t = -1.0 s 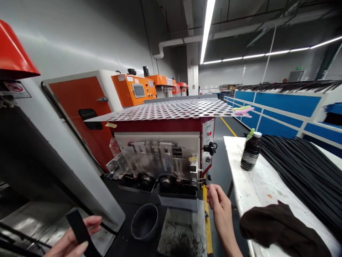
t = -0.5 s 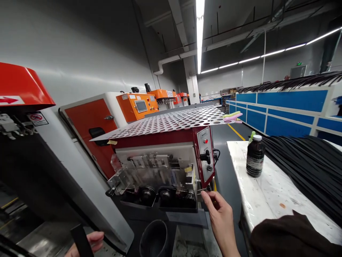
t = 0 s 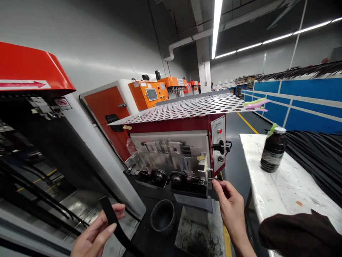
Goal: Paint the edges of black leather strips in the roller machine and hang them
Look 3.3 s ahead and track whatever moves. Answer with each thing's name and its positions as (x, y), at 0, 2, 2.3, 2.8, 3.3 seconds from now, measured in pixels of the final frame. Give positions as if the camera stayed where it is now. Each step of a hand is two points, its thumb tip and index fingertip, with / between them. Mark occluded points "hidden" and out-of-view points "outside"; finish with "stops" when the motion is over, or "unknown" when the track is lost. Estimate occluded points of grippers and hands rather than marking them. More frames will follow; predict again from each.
black leather strip: (119, 233) outside outside outside (13, 203)
left hand: (116, 220)/(120, 209) outside outside outside (8, 165)/outside
right hand: (215, 183)/(216, 191) (23, 256)/(46, 247) outside outside outside

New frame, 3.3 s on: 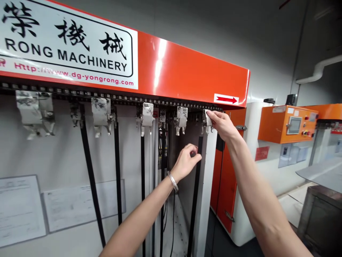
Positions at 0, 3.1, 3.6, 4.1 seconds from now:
black leather strip: (195, 198) (192, 178) stops
left hand: (200, 155)/(196, 157) (167, 142)/(172, 149) (170, 135)/(171, 136) (172, 143)/(171, 145)

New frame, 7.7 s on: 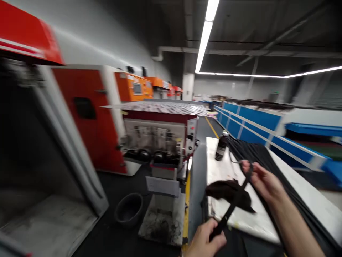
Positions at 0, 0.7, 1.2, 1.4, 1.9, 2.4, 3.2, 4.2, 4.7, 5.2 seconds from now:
black leather strip: (236, 201) (169, 164) (129, 142) (115, 139) (114, 115) (119, 78) (118, 93) (130, 102) (131, 119) (150, 125)

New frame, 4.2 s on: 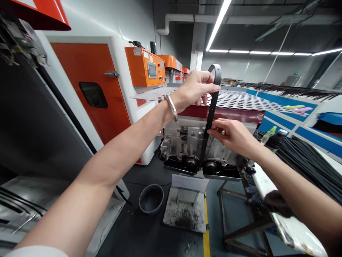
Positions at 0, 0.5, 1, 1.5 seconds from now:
black leather strip: (216, 86) (213, 117) (211, 122) (202, 163)
left hand: (223, 88)/(215, 92) (195, 125)/(194, 132) (170, 212)/(174, 221) (192, 237)/(195, 239)
right hand: (209, 132)/(213, 135) (206, 191)/(211, 195) (198, 189)/(198, 188) (201, 223)/(208, 227)

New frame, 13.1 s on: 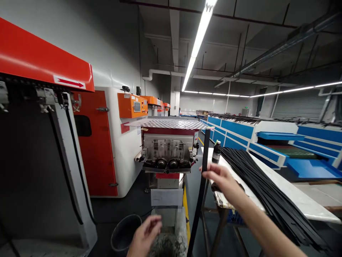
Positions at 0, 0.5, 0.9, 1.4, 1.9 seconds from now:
black leather strip: (202, 193) (205, 227) (209, 238) (207, 245) (211, 256)
right hand: (203, 172)/(207, 175) (205, 226)/(209, 227) (211, 246)/(213, 244) (209, 255)/(210, 251) outside

